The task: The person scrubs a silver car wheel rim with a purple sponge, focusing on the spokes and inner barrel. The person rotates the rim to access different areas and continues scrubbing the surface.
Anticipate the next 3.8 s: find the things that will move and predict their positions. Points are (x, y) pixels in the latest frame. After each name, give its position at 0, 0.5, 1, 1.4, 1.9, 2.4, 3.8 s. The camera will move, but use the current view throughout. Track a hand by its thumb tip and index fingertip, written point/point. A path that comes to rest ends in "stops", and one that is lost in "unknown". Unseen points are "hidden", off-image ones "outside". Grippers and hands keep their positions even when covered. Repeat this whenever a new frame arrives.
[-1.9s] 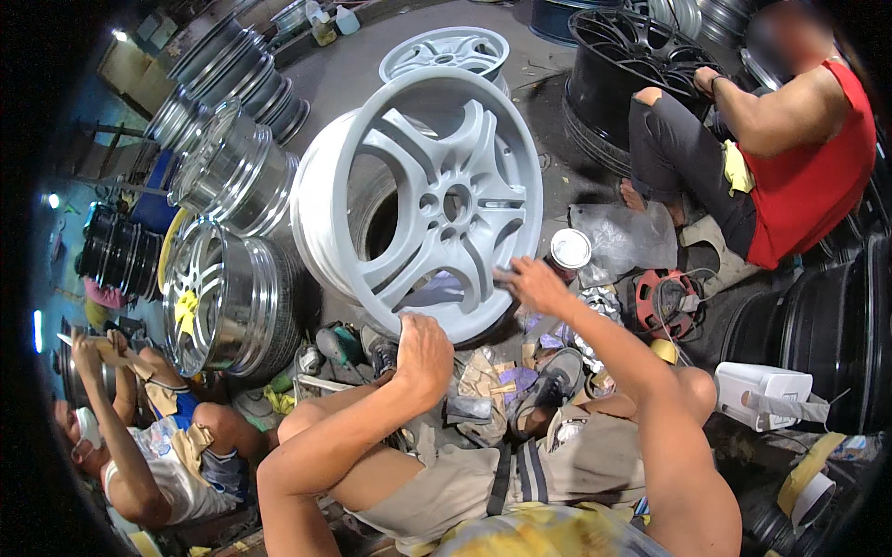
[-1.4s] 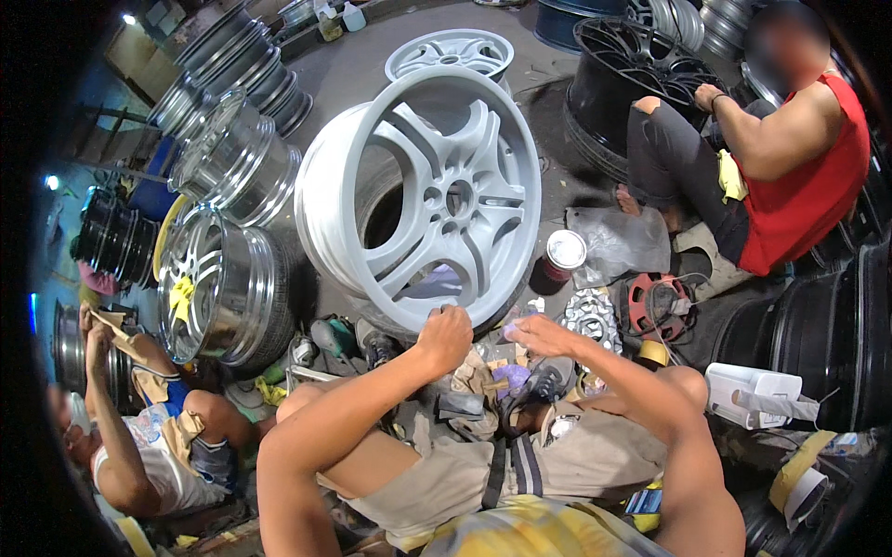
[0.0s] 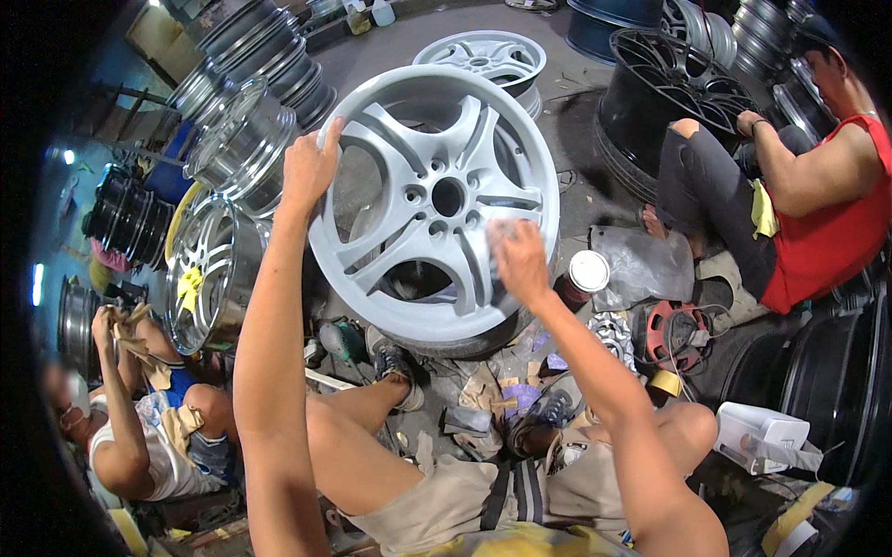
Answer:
purple sponge: (498, 233) (495, 258) (510, 236) (494, 218) (459, 233) (456, 232) (490, 183)
left hand: (340, 118)/(330, 141) (334, 124)/(324, 149) (344, 120)/(335, 144) (357, 117)/(346, 143) (364, 113)/(352, 139) (358, 118)/(347, 142) (336, 118)/(334, 142)
right hand: (498, 244)/(493, 224) (494, 265)/(487, 255) (506, 245)/(511, 246) (486, 217)/(488, 232) (457, 234)/(455, 231) (456, 242)/(463, 238) (490, 193)/(487, 179)

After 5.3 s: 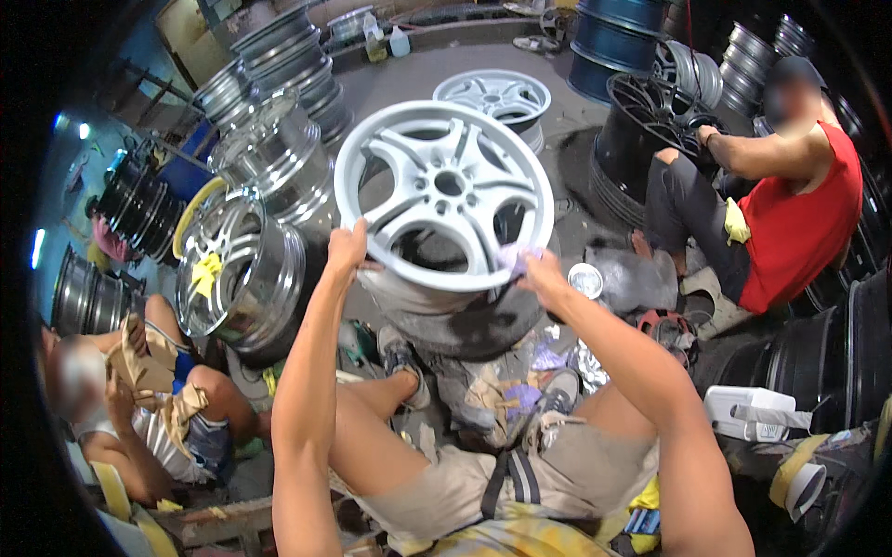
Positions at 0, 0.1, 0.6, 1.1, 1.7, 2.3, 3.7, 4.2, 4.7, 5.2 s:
silver five-spoke wheel rim: (447, 185) (446, 186) (432, 216) (427, 218) (435, 215) (450, 263) (464, 281) (468, 280) (466, 279) (461, 281)
purple sponge: (514, 256) (522, 240) (527, 222) hidden hidden hidden (411, 389) (385, 363) (384, 315) (395, 296)
red can with white lid: (584, 283) (584, 283) (584, 283) (574, 286) (542, 340) hidden hidden hidden hidden hidden
left hand: (363, 217)/(367, 237) (368, 218)/(375, 240) (388, 294)/(402, 315) (431, 328)/(430, 305) (452, 313)/(447, 298) (534, 355)/(535, 349) (352, 252)/(352, 267) (359, 245)/(352, 270) (342, 239)/(363, 264) (338, 247)/(356, 271)
right hand: (522, 252)/(515, 252) (528, 235)/(519, 233) (532, 219)/(540, 215) (571, 300)/(593, 269) (539, 361)/(559, 316) (605, 323)/(615, 315) (421, 395)/(408, 387) (400, 375)/(386, 366) (389, 317)/(376, 311) (419, 308)/(388, 304)

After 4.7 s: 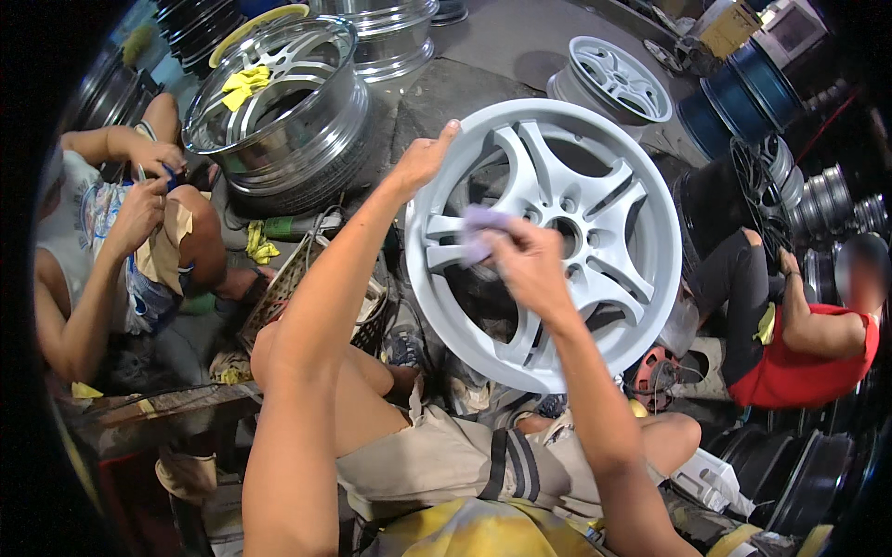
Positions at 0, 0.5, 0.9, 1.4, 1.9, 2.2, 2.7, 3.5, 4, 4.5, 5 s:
silver five-spoke wheel rim: (560, 237) (557, 236) (557, 236) (555, 240) (557, 238) (560, 241) (558, 242) (548, 240) stops
purple sponge: (481, 231) (495, 216) (496, 219) (544, 288) (517, 238) (509, 140) (517, 162) (574, 206) (625, 168) (605, 176) (574, 182)
left hand: (458, 121)/(452, 159) (450, 126)/(440, 162) (455, 128)/(440, 164) (461, 132)/(442, 157) (480, 136)/(442, 145) (482, 125)/(450, 143) (475, 126)/(444, 149) (469, 128)/(438, 146) (475, 126)/(442, 144) (470, 127)/(440, 142) (465, 129)/(435, 140)
right hand: (487, 236)/(473, 221) (512, 241)/(485, 221) (509, 241)/(489, 223) (568, 308)/(536, 288) (539, 255)/(511, 232) (524, 164)/(512, 157) (535, 173)/(514, 165) (585, 224)/(571, 204) (626, 191)/(616, 172) (614, 197)/(602, 174) (581, 201)/(569, 186)

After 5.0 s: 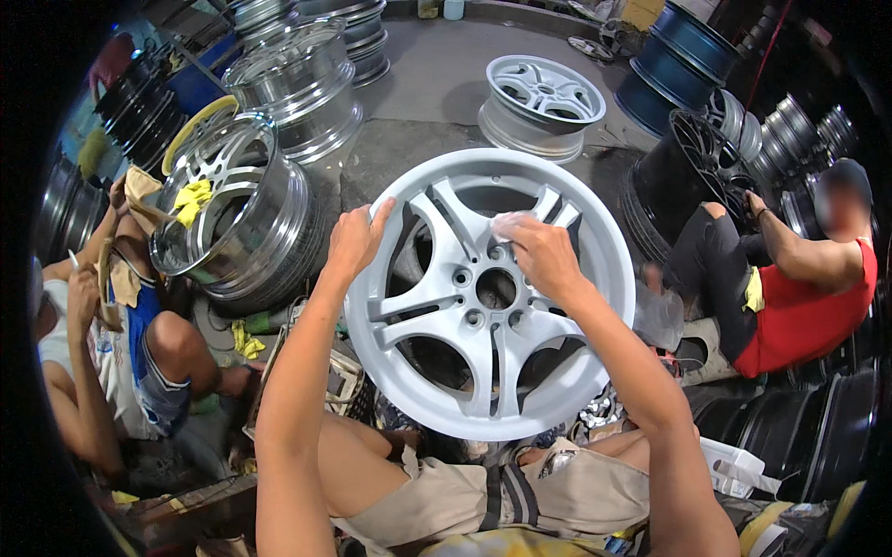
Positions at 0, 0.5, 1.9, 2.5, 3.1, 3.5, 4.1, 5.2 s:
purple sponge: (507, 224) (466, 177) (586, 373) (521, 363) (557, 406) (475, 409) (568, 381) (539, 320)
left hand: (390, 202)/(371, 216) (396, 199)/(379, 221) (435, 219)/(411, 220) (427, 338)/(411, 301) (424, 318)/(402, 295) (410, 308)/(388, 292) (407, 312)/(384, 301) (441, 320)/(418, 275)
right hand: (519, 240)/(502, 230) (473, 189)/(467, 183) (596, 388)/(588, 384) (540, 372)/(522, 358) (567, 419)/(554, 409) (499, 422)/(485, 411) (572, 405)/(553, 398) (547, 345)/(532, 327)

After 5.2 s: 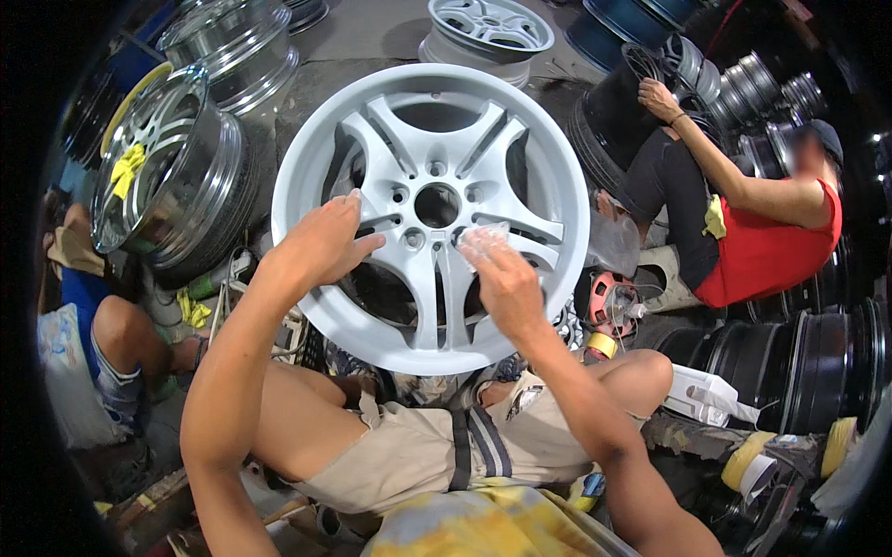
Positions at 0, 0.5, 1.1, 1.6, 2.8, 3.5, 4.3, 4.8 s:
purple sponge: (484, 240) (495, 224) (503, 189) (514, 131) (408, 202) (505, 262) (383, 232) (341, 255)
left hand: (377, 244)/(350, 200) (387, 244)/(366, 195) (452, 340)/(457, 268) (416, 331)/(407, 262) (372, 260)/(344, 220) (384, 154)/(348, 181) (314, 194)/(306, 209) (271, 179)/(271, 184)
right hand: (495, 266)/(477, 246) (503, 248)/(488, 226) (511, 213)/(486, 196) (519, 154)/(504, 134) (416, 215)/(396, 204) (512, 252)/(508, 244) (407, 270)/(384, 246) (369, 284)/(344, 275)

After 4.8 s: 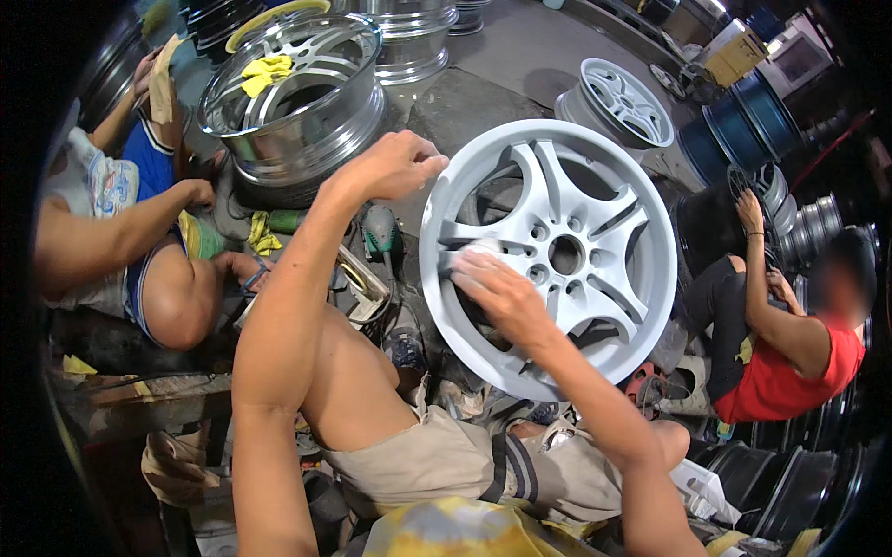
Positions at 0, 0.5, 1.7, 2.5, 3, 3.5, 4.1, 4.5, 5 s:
purple sponge: (474, 256) (519, 274) (623, 326) (559, 304) (560, 297) (557, 319) (553, 346) (536, 376) (594, 314)
left hand: (445, 161)/(434, 164) (434, 157)/(421, 166) (490, 288)/(463, 240) (479, 284)/(486, 260) (469, 280)/(472, 278) (478, 280)/(474, 275) (513, 275)/(492, 263) (511, 278)/(494, 264) (511, 267)/(496, 255)
right hand: (487, 292)/(470, 275) (530, 295)/(509, 278) (613, 329)/(617, 322) (556, 315)/(560, 298) (557, 311)/(563, 308) (556, 348)/(555, 342) (541, 368)/(548, 358) (541, 377)/(542, 380) (588, 321)/(587, 310)

